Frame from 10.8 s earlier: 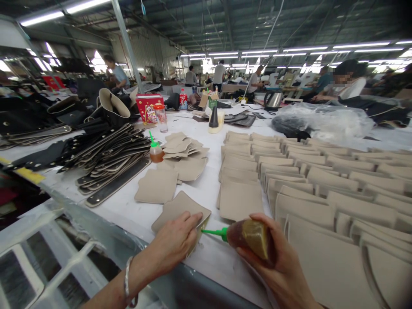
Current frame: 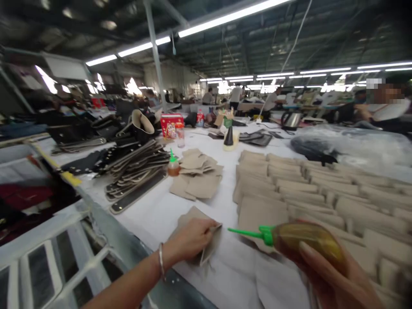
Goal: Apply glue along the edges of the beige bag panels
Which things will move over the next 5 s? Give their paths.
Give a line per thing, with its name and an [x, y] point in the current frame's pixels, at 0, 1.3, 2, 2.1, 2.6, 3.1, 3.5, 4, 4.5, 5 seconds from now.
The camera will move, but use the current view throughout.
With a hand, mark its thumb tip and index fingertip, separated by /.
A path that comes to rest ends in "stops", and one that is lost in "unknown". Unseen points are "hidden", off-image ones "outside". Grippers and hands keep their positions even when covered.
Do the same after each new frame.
amber glue bottle with green nozzle: [303, 245] [259, 244] [259, 252] [262, 248] [258, 264] [259, 265] [259, 267] [254, 277] [260, 267] [264, 249]
left hand: [209, 237]/[224, 233] [212, 240]/[224, 241] [211, 243]/[222, 240] [211, 242]/[222, 239] [212, 242]/[221, 238] stops
right hand: [300, 251]/[297, 228] [251, 247]/[258, 223] [253, 253]/[260, 228] [254, 253]/[261, 230] [251, 266]/[256, 239] [250, 274]/[256, 245] [252, 275]/[258, 245] [249, 281]/[254, 248] [252, 275]/[259, 246] [256, 254]/[266, 231]

